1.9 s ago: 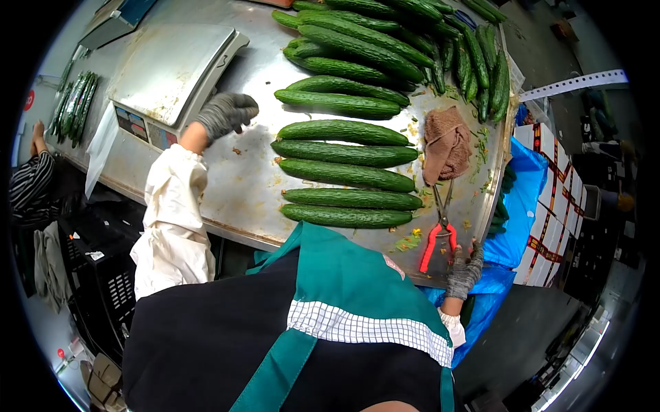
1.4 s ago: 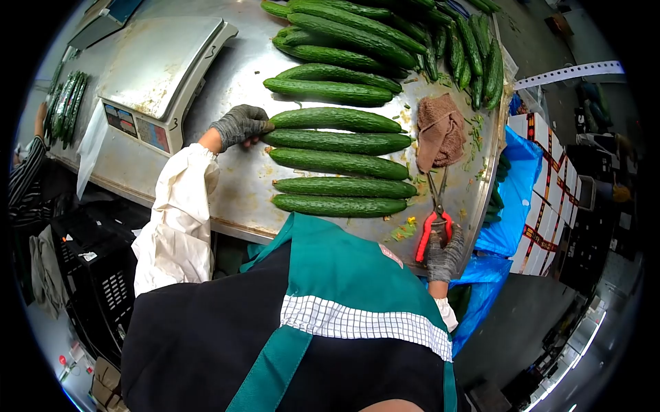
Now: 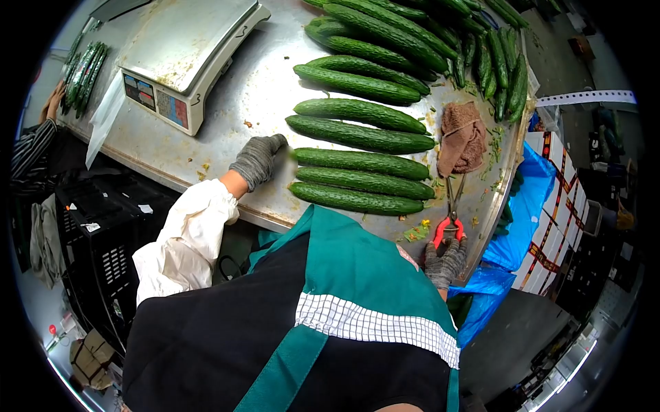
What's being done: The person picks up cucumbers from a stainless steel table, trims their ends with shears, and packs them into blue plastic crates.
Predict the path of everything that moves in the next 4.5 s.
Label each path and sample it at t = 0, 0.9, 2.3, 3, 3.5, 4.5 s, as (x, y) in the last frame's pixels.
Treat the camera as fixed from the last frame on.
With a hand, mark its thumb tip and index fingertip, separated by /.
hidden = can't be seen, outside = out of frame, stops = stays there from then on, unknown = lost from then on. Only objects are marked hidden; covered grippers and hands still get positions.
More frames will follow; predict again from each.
red-handled shears: (452, 218) (456, 222) (456, 209) (443, 190) (440, 187) (442, 214)
green cucumber: (361, 112) (361, 112) (374, 113) (386, 117) (387, 112) (391, 73)
left hand: (284, 148)/(282, 144) (294, 167)/(292, 163) (390, 123)/(386, 104) (390, 128)/(393, 105) (394, 126)/(401, 104) (407, 151)/(405, 126)
right hand: (430, 245)/(446, 242) (446, 248)/(454, 239) (462, 245)/(450, 217) (449, 216)/(440, 199) (438, 211)/(444, 194) (446, 237)/(439, 221)

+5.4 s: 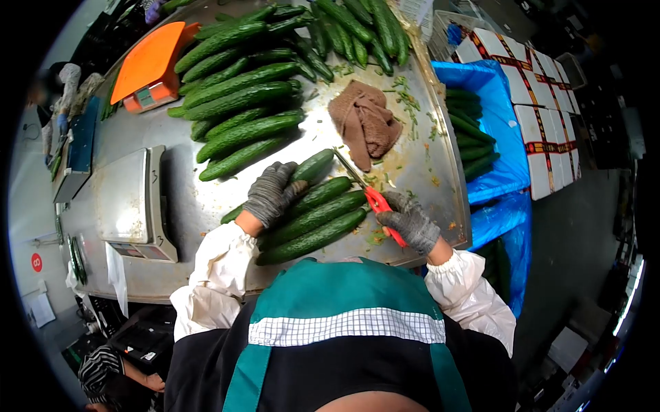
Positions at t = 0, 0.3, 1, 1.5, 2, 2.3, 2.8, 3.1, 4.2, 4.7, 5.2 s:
red-handled shears: (370, 192) (377, 190) (399, 205) (394, 223) (383, 221) (380, 218) (396, 200) (396, 204) (397, 227) (395, 220) (403, 203)
green cucumber: (280, 188) (261, 167) (225, 78) (230, 70) (230, 70) (230, 70) (230, 70) hidden hidden hidden hidden
green cucumber: (304, 203) (304, 203) (304, 203) (300, 203) (297, 197) (296, 196) (234, 109) (215, 48) (236, 69) (236, 69) hidden
green cucumber: (311, 218) (311, 218) (311, 218) (311, 218) (311, 218) (311, 218) (311, 218) (311, 218) (303, 195) (308, 200) (232, 48)
left hand: (303, 184)/(293, 166) (286, 165)/(275, 140) (255, 74)/(246, 49) (312, 204)/(301, 190) (304, 205)/(294, 188) (304, 205)/(294, 187) (253, 115)/(242, 90) (237, 48)/(231, 30) (310, 202)/(303, 183) (315, 207)/(310, 190) (250, 57)/(240, 46)
right hand: (378, 216)/(377, 203) (384, 216)/(380, 203) (407, 232)/(401, 213) (403, 250)/(399, 232) (392, 252)/(394, 226) (388, 248)/(390, 227) (400, 228)/(396, 209) (400, 233)/(398, 212) (403, 257)/(407, 231) (397, 251)/(401, 224) (401, 234)/(403, 211)

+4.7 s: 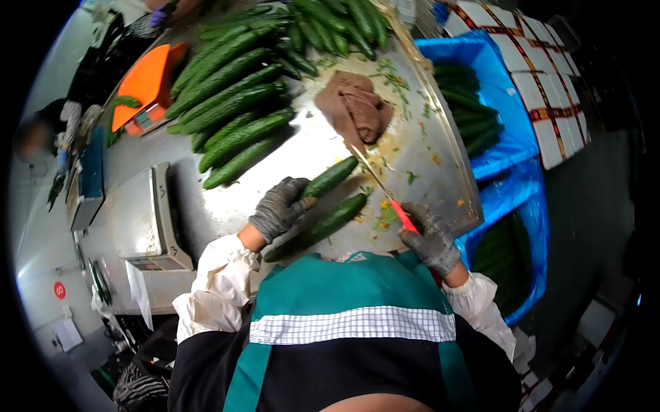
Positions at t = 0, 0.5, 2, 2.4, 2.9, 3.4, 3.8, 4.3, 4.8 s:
red-handled shears: (394, 203) (394, 182) (406, 218) (397, 215) (390, 211) (391, 193) (395, 185) (402, 189) (406, 189)
green cucumber: (306, 194) (207, 61) (214, 83) (214, 83) (214, 83) hidden hidden hidden hidden
green cucumber: (318, 229) (318, 229) (302, 210) (308, 211) (301, 200) (200, 49) (208, 53) stops
left hand: (312, 199)/(307, 183) (228, 67)/(218, 58) (309, 227)/(304, 208) (312, 228)/(312, 208) (302, 216)/(298, 193) (197, 61)/(194, 41) (204, 62)/(202, 39) (175, 101)/(147, 95) (265, 167)/(242, 138)
right hand: (400, 234)/(401, 207) (401, 216)/(402, 193) (415, 246)/(415, 217) (403, 245)/(403, 216) (401, 237)/(400, 217) (401, 221)/(402, 200) (403, 217)/(404, 196) (408, 216)/(411, 194) (412, 216)/(418, 193)

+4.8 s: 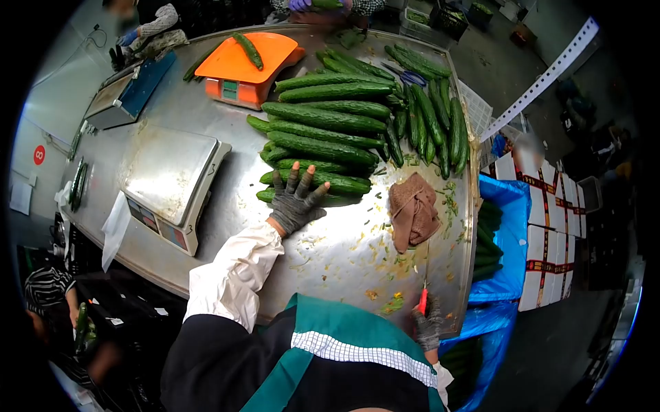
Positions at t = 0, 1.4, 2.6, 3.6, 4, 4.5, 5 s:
red-handled shears: (424, 290) (425, 287) (419, 300) (452, 324) stops
long curved green cucumber: hidden hidden hidden (474, 358) (471, 364) (474, 370) (483, 322)
left hand: (324, 216)/(328, 184) (343, 177)/(348, 149) (355, 222)/(359, 194) (433, 377)/(447, 375) (456, 368)/(458, 361) (491, 356)/(484, 359) (507, 297)/(507, 308)
right hand: (412, 310)/(424, 295) (414, 307)/(424, 294) (404, 311)/(422, 294) (469, 372)/(480, 365) (464, 380)/(476, 373) (480, 377)/(474, 370) (467, 360)/(466, 354)

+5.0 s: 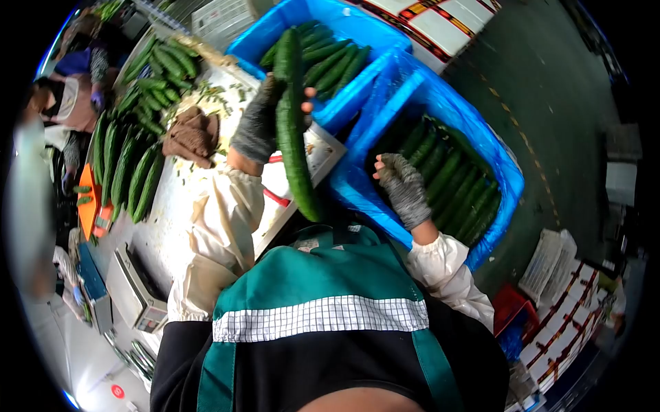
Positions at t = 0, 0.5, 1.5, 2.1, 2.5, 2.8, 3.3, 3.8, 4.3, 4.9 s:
red-handled shears: (268, 183) (239, 176) (230, 195) (226, 189) (243, 174) (262, 164) (252, 179) stops
long curved green cucumber: (291, 126) (167, 202) (168, 235) (172, 233) (169, 231) (175, 224) (176, 235) stops
left hand: (266, 79)/(300, 79) (150, 181)/(170, 172) (162, 227)/(181, 216) (168, 227)/(186, 218) (172, 224)/(186, 212) (189, 222)/(183, 204) (197, 222)/(184, 205) (193, 224)/(186, 209) (193, 228)/(176, 212) (194, 227)/(177, 212)
right hand: (376, 166)/(377, 159) (270, 202)/(266, 172) (259, 215)/(254, 191) (250, 208)/(249, 189) (262, 196)/(260, 177) (281, 182)/(274, 159) (267, 196)/(254, 167) (179, 128)/(176, 117) (170, 100)/(180, 85) (166, 98)/(180, 89)

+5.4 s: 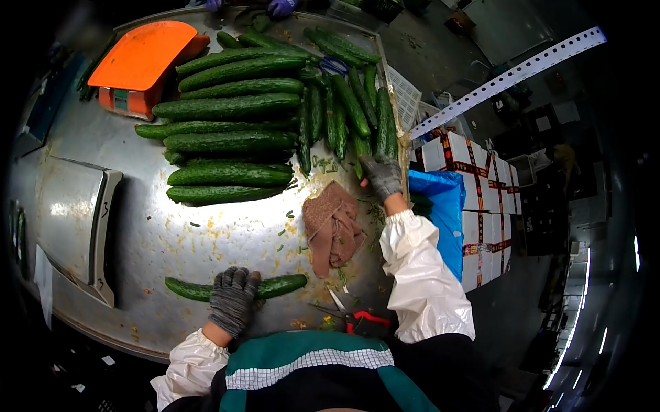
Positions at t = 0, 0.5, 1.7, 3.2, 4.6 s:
long curved green cucumber: (236, 289) (238, 290) (231, 327) (231, 327) (51, 235)
slender green cucumber: (360, 146) (360, 186) (306, 268) (234, 293) (52, 219)
left hand: (258, 302)/(257, 274) (259, 302)/(257, 274) (318, 274)/(314, 247) (252, 309)/(253, 297) (66, 214)/(44, 187)
right hand: (360, 159)/(364, 167) (371, 212)/(364, 214) (341, 316)/(312, 312) (304, 297)/(290, 274) (319, 311)/(321, 296)

